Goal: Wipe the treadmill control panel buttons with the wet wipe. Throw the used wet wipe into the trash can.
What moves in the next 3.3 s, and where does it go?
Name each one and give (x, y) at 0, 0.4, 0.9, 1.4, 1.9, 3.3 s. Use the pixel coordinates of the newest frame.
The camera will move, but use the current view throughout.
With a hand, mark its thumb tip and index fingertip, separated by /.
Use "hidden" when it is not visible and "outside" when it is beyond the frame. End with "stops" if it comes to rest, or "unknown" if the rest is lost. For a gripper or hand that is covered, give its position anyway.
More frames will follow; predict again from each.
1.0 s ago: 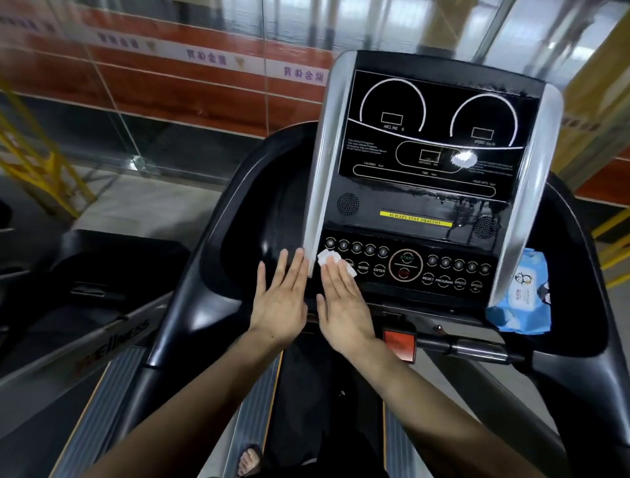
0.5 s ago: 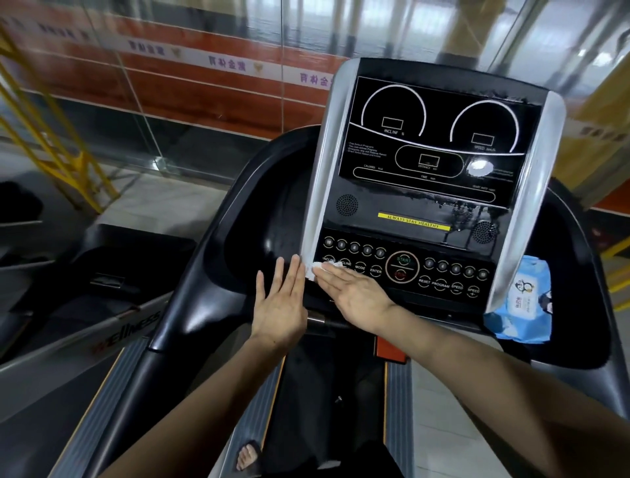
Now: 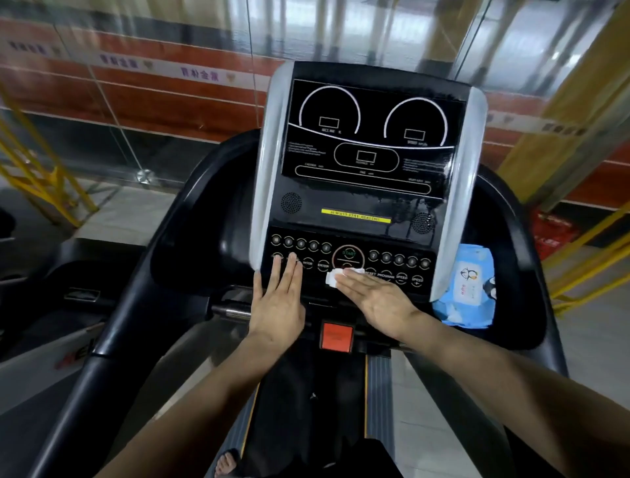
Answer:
white wet wipe: (340, 276) (402, 287) (417, 297) (378, 315) (138, 466) outside
left hand: (296, 297)/(295, 258) (351, 298)/(351, 260) (373, 317)/(375, 280) (325, 336)/(321, 306) outside unknown
right hand: (367, 301)/(341, 284) (435, 319)/(403, 290) (438, 336)/(420, 311) (381, 329)/(377, 314) (147, 475)/(133, 459) outside

